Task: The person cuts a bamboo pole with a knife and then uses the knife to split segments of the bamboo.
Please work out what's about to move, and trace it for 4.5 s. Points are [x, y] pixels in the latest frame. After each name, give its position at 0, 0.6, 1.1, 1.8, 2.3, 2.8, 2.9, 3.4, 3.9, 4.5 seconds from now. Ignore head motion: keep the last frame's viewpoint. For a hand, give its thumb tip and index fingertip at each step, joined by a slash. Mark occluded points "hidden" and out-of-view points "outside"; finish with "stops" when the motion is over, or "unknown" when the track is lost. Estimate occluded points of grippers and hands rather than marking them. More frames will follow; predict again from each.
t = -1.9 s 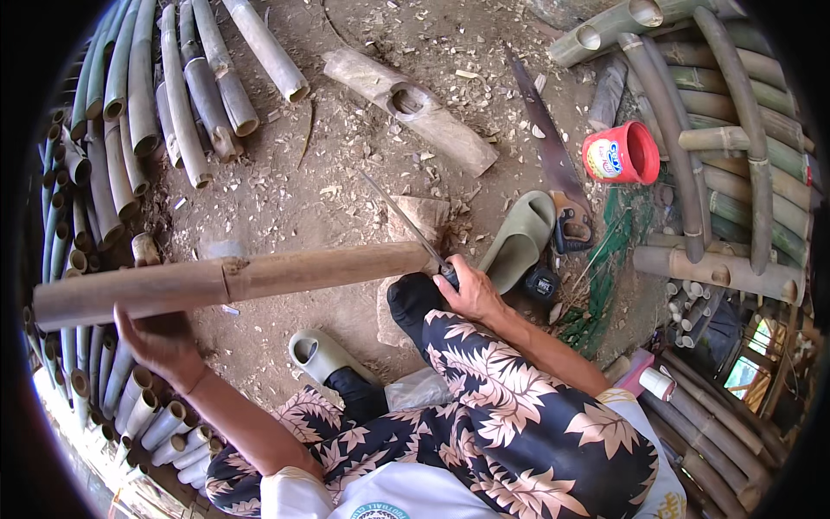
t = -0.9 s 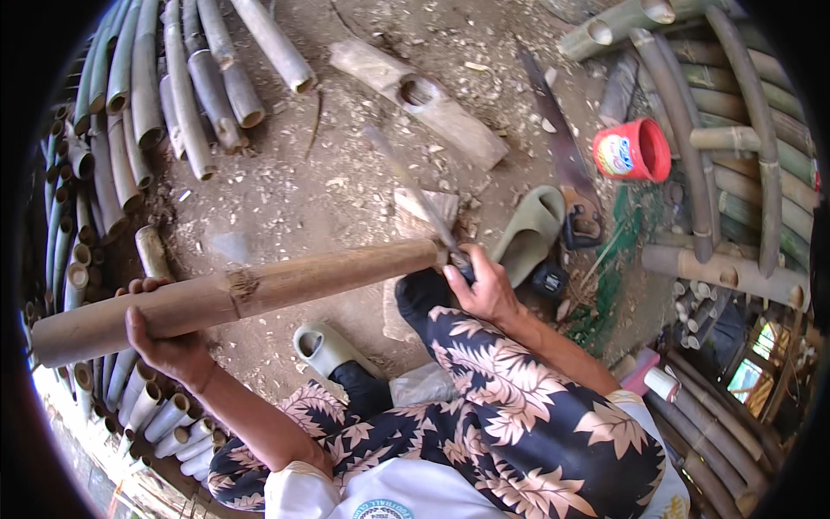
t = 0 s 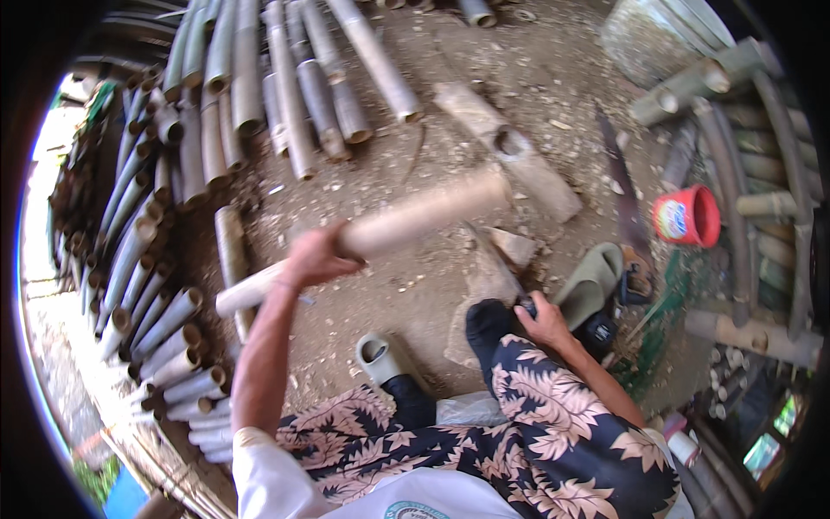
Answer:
machete with dark handle: [502, 266] [505, 262] [508, 272] [531, 198] [517, 267] [506, 267] [504, 267] [505, 258] [503, 253] [556, 212]
tan bamboo pole: [363, 239] [326, 263] [328, 261] [328, 270] [333, 265] [325, 270] [325, 270] [321, 278] [321, 283] [317, 296]
left hand: [357, 267]/[348, 229] [255, 240]/[267, 225] [240, 224]/[250, 216] [231, 252]/[225, 224] [236, 251]/[228, 220] [232, 256]/[228, 223] [221, 256]/[230, 231] [212, 254]/[220, 237] [210, 272]/[206, 246] [211, 323]/[192, 265]
right hand: [518, 309]/[528, 300] [524, 311]/[536, 300] [522, 309]/[535, 297] [526, 304]/[540, 283] [525, 298]/[538, 286] [519, 313]/[532, 309] [519, 311]/[531, 306] [520, 307]/[532, 297] [521, 307]/[532, 301] [527, 303]/[539, 287]

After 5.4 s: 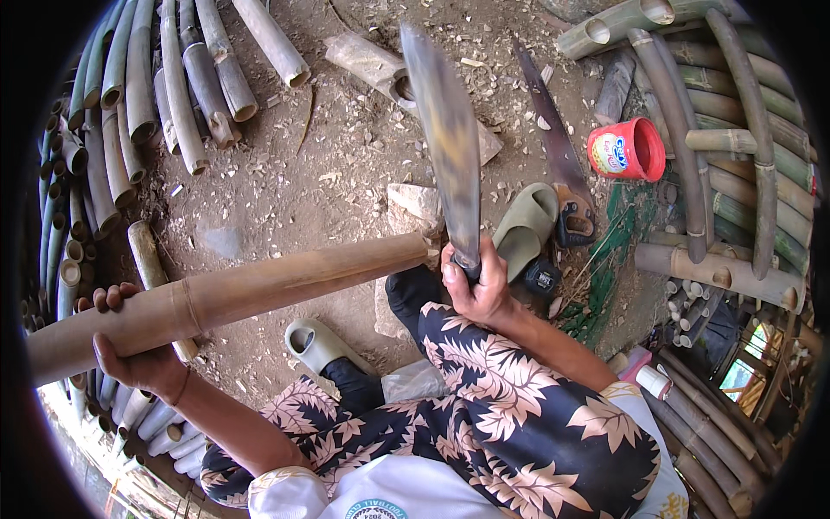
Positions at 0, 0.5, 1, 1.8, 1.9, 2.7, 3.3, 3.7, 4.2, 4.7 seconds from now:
machete with dark handle: [450, 149] [428, 226] [417, 220] [438, 160] [422, 187] [415, 215] [437, 141] [437, 142] [428, 214] [419, 215]
tan bamboo pole: [218, 297] [220, 300] [218, 298] [216, 284] [216, 284] [215, 284] [214, 274] [213, 271] [220, 292] [221, 293]
left hand: [101, 339]/[89, 298] [109, 364]/[87, 307] [104, 353]/[92, 289] [104, 306]/[104, 272] [104, 307]/[104, 270] [97, 301]/[113, 276] [96, 289]/[107, 271] [94, 288]/[105, 269] [104, 341]/[94, 295] [106, 347]/[92, 298]
right hand: [440, 263]/[449, 242] [440, 266]/[452, 252] [441, 267]/[455, 258] [438, 271]/[448, 246] [439, 270]/[451, 248] [444, 264]/[456, 250] [439, 264]/[451, 240] [442, 253]/[455, 234] [441, 263]/[454, 245] [444, 260]/[460, 252]

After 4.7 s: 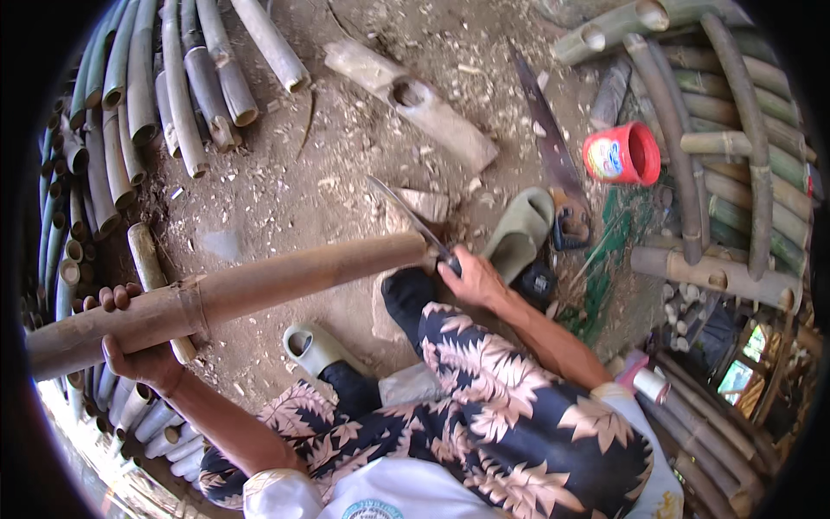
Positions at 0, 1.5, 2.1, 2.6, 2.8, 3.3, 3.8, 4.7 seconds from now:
machete with dark handle: [415, 222] [483, 180] [347, 248] [371, 224] [347, 334] [374, 189] [360, 223] [396, 185]
tan bamboo pole: [220, 296] [290, 135] [384, 223] [388, 234] [386, 229] [386, 224] [386, 224] [390, 232]
left hand: [106, 344]/[93, 296] [261, 277]/[239, 254] [382, 398]/[358, 355] [386, 395]/[365, 353] [385, 393]/[362, 351] [385, 381]/[366, 342] [383, 393]/[374, 356] [334, 376]/[390, 363]
right hand: [439, 266]/[455, 259] [480, 244]/[489, 242] [418, 280]/[433, 264] [430, 270]/[442, 258] [417, 328]/[426, 305] [430, 238]/[442, 229] [425, 237]/[440, 230] [445, 219]/[455, 216]

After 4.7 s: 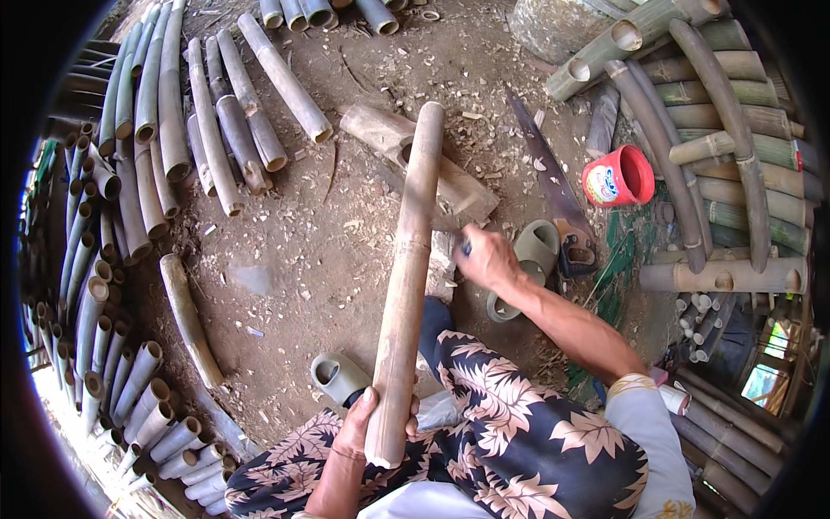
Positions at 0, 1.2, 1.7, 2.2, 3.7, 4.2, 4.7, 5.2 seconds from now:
machete with dark handle: [412, 223] [424, 193] [367, 353] [395, 240] [360, 297] [425, 187] [368, 346] [382, 252]
left hand: [363, 391]/[414, 382] [399, 386]/[407, 379] [357, 379]/[413, 388] [363, 390]/[415, 396] [355, 375]/[408, 386] stops
right hand: [458, 251]/[467, 247] [458, 260]/[470, 253] [430, 319]/[443, 309] [446, 275]/[459, 270] [435, 307]/[446, 299] [454, 254]/[463, 251] [435, 312]/[446, 301] [434, 279]/[448, 273]

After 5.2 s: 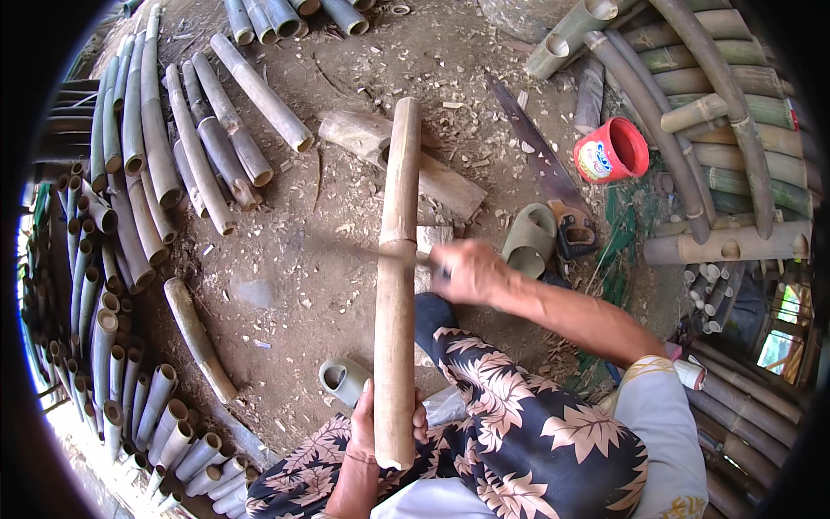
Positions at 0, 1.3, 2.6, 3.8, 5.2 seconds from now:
machete with dark handle: [376, 253] [356, 286] [366, 355] [407, 166] [373, 321]
left hand: [362, 378]/[418, 392] [358, 384]/[411, 391] [358, 371]/[411, 375] [350, 384]/[410, 379] [382, 381]/[421, 378]
right hand: [431, 275]/[444, 268] [433, 294]/[444, 289] [424, 325]/[436, 312] [456, 211]/[470, 212] [445, 290]/[451, 279]

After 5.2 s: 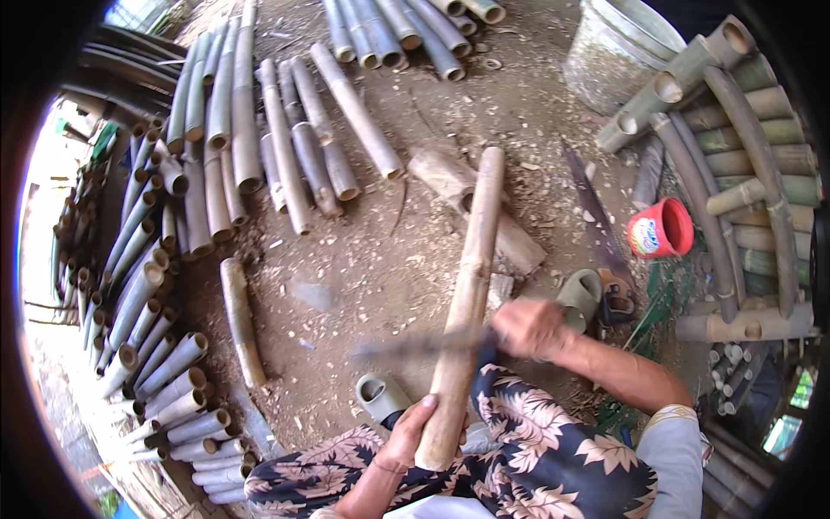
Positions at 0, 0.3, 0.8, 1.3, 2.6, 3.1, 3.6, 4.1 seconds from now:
machete with dark handle: [428, 345] [480, 251] [549, 264] [551, 271] [496, 306] [469, 301] [443, 276] [452, 303]
tan bamboo pole: [469, 292] [476, 277] [324, 123] [339, 113] stops
weathered gray-brown bamboo pole: [323, 131] [323, 131] [323, 131] [321, 145] [309, 376] [340, 386] [337, 387] [334, 381]
left hand: [428, 398]/[459, 405] [453, 431]/[458, 396] [353, 178]/[327, 182] [344, 198]/[323, 205] [263, 380]/[255, 348] [238, 416]/[206, 369] [242, 418]/[211, 370] [238, 413]/[226, 364]
right hand: [498, 331]/[506, 322] [511, 296]/[520, 290] [540, 311]/[542, 318] [540, 319]/[542, 326] [508, 340]/[519, 326] [500, 344]/[511, 329] [487, 347]/[498, 325] [491, 347]/[502, 330]

